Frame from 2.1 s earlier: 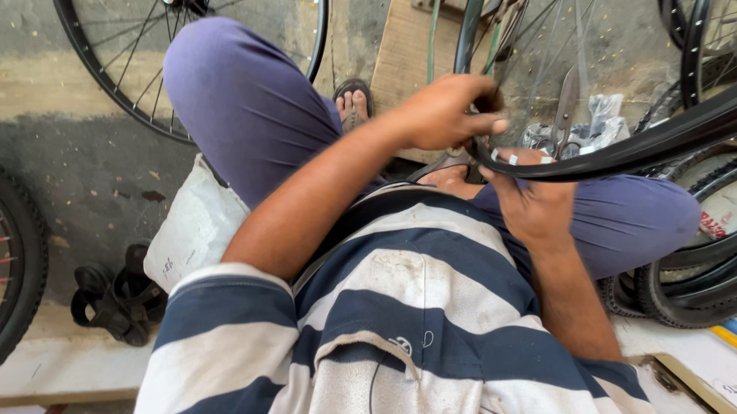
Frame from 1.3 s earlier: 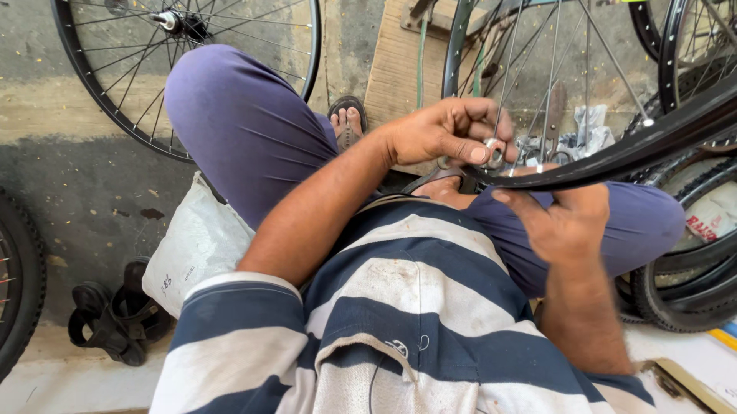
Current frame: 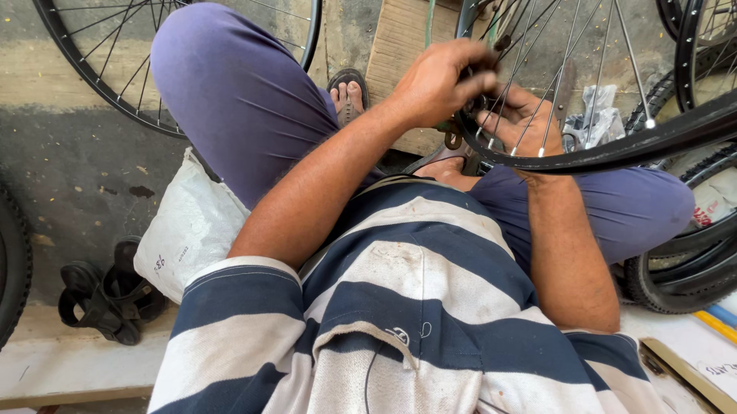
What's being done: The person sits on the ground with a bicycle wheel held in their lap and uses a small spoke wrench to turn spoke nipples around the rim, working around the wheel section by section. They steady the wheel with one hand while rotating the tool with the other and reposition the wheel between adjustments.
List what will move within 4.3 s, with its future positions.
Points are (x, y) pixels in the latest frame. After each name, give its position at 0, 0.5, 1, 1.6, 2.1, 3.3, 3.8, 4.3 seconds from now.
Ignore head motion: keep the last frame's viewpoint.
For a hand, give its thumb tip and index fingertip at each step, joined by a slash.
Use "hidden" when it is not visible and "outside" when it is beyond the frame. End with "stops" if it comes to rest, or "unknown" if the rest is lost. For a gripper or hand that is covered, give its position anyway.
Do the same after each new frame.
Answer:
black spoked bicycle wheel: (587, 75) (601, 66) (594, 65) (588, 73) (597, 70) (586, 89) stops
small round metal spoke wrench: (477, 106) (498, 136) (488, 119) (482, 110) (475, 106) (517, 97) (519, 92) (513, 90)
left hand: (492, 80)/(493, 62) (505, 116)/(487, 86) (494, 131)/(488, 101) (482, 123)/(499, 95) (497, 123)/(470, 96) (467, 155)/(487, 129) (477, 170)/(491, 143) (479, 167)/(490, 143)
right hand: (482, 118)/(482, 90) (476, 151)/(490, 144) (482, 152)/(489, 148) (513, 163)/(528, 154) (495, 159)/(506, 147) (523, 99)/(526, 77) (524, 98)/(529, 71) (516, 91)/(524, 73)

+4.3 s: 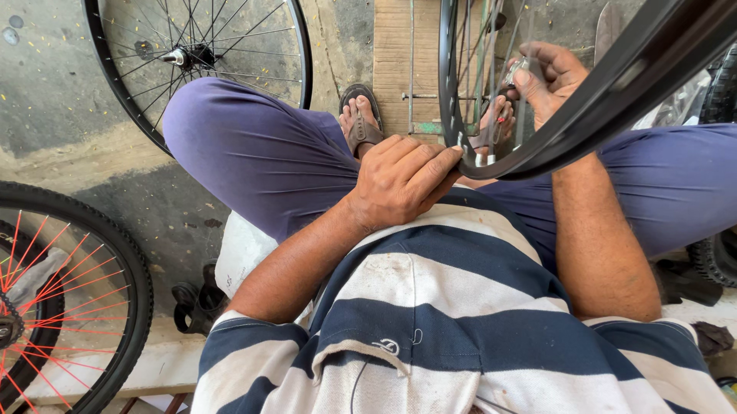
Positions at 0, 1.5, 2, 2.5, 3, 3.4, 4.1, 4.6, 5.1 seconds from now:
black spoked bicycle wheel: (558, 75) (574, 44) (569, 43) (579, 41) (580, 40) (591, 15) outside (590, 3) (566, 68)
small round metal spoke wrench: (517, 70) (476, 93) (480, 90) (485, 88) (467, 91) (477, 105) (474, 130) (465, 85) (487, 52)
left hand: (459, 172)/(459, 149) (484, 60)/(462, 2) (491, 57)/outside (474, 42)/(472, 20) (473, 67)/(477, 48) (478, 123)/(476, 99) (461, 134)/(491, 116) (475, 89)/(448, 77) (509, 145)/(493, 106)
right hand: (520, 72)/(527, 49) (476, 95)/(477, 70) (458, 86)/(460, 76) (495, 87)/(489, 63) (470, 95)/(478, 80) (499, 115)/(502, 102) (486, 174)/(497, 152) (483, 104)/(487, 68) (487, 65)/(491, 49)

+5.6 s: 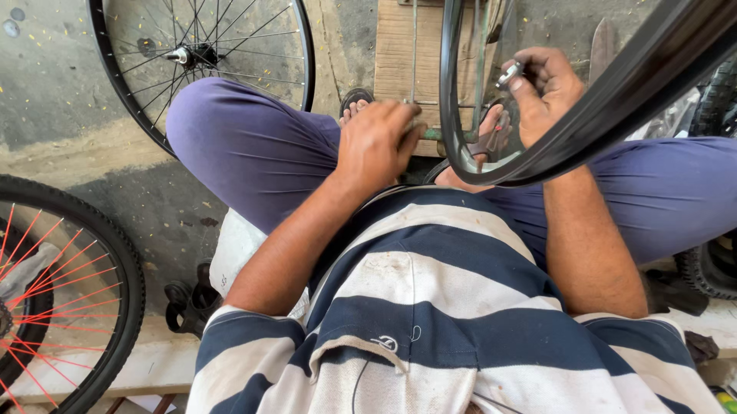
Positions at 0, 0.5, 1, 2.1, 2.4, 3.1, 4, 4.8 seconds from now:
black spoked bicycle wheel: (558, 75) (555, 76) (555, 78) (557, 78) (562, 77) (559, 76) (563, 69) (577, 60)
small round metal spoke wrench: (509, 75) (505, 72) (498, 74) (495, 76) (498, 75) (504, 70) (476, 95) (476, 99)
left hand: (420, 130)/(413, 115) (406, 86)/(395, 106) (403, 92)/(395, 101) (403, 86)/(398, 82) (453, 175)/(452, 149) (454, 170)/(454, 145) (444, 80)/(441, 69) (475, 76)/(476, 64)
right hand: (516, 79)/(518, 59) (512, 73)/(515, 54) (506, 76)/(507, 60) (504, 76)/(501, 57) (504, 74)/(496, 60) (503, 67)/(505, 53) (482, 101)/(485, 73) (457, 115)/(493, 104)

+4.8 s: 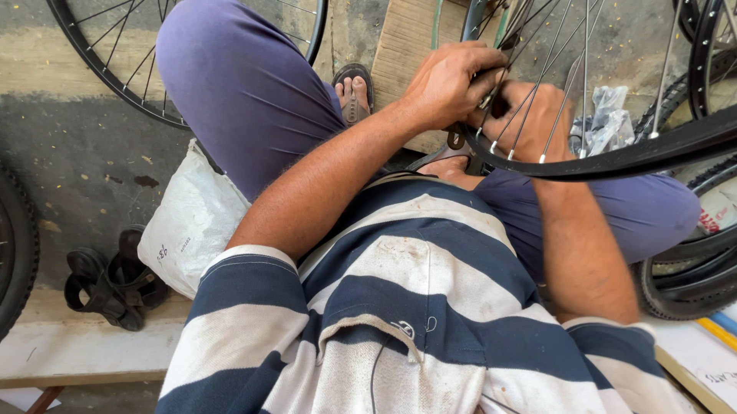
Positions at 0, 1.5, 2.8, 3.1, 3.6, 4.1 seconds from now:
black spoked bicycle wheel: (597, 80) (593, 80) (596, 75) (593, 80) (591, 87) (549, 106)
left hand: (500, 75)/(501, 64) (499, 105)/(514, 76) (500, 99)/(489, 80) (490, 44)/(496, 24) (495, 65)/(502, 46) (477, 101)/(496, 70)
right hand: (468, 111)/(503, 107) (491, 112)/(504, 90) (488, 122)/(498, 92) (501, 113)/(512, 95) (484, 88)/(491, 76) (493, 91)/(493, 72)

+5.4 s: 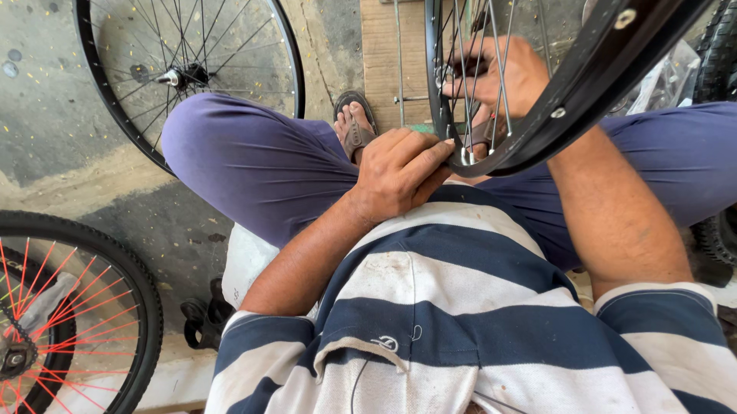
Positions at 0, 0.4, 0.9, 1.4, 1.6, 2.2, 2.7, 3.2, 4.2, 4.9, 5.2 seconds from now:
small round metal spoke wrench: (444, 78) (442, 83) (472, 44) (497, 63) (498, 63) (498, 61) (489, 84) (479, 94) (480, 95) (488, 89) (490, 85)
left hand: (452, 171)/(452, 142) (455, 173)/(454, 145) (487, 205)/(468, 165) (444, 167)/(442, 140) (447, 166)/(445, 140) (450, 165)/(448, 136) (448, 163)/(449, 131) (441, 159)/(436, 128) (456, 174)/(446, 143) (460, 180)/(450, 152) (454, 174)/(453, 146)
right hand: (448, 90)/(452, 68) (442, 89)/(438, 59) (471, 46)/(478, 23) (497, 65)/(505, 46) (499, 62)/(506, 43) (500, 64)/(517, 42) (490, 89)/(484, 89) (482, 91)/(477, 99) (486, 91)/(478, 96) (495, 69)/(485, 95) (496, 68)/(487, 87)

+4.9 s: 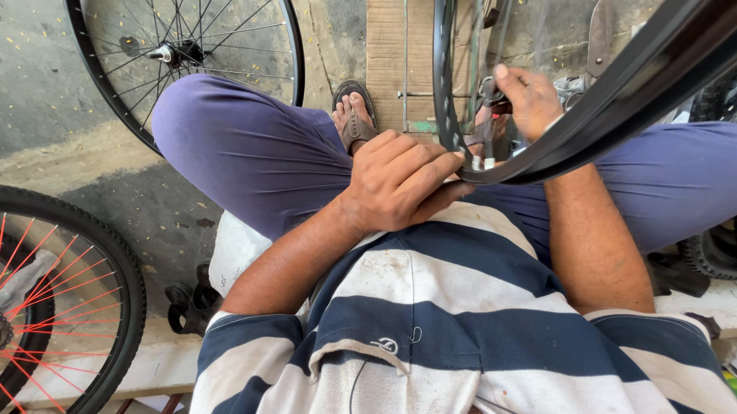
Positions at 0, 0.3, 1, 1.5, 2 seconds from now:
black spoked bicycle wheel: (562, 75) (560, 76) (570, 45) (571, 43) (579, 38)
small round metal spoke wrench: (492, 89) (495, 85) (465, 79) (459, 83) hidden
left hand: (461, 182)/(454, 154) (455, 175)/(456, 147) (462, 54)/(459, 43) (465, 94)/(460, 59) (472, 98)/(463, 60)
right hand: (501, 69)/(488, 95) (502, 68)/(491, 86) (468, 89)/(461, 71) (473, 100)/(474, 60) (476, 123)/(480, 91)

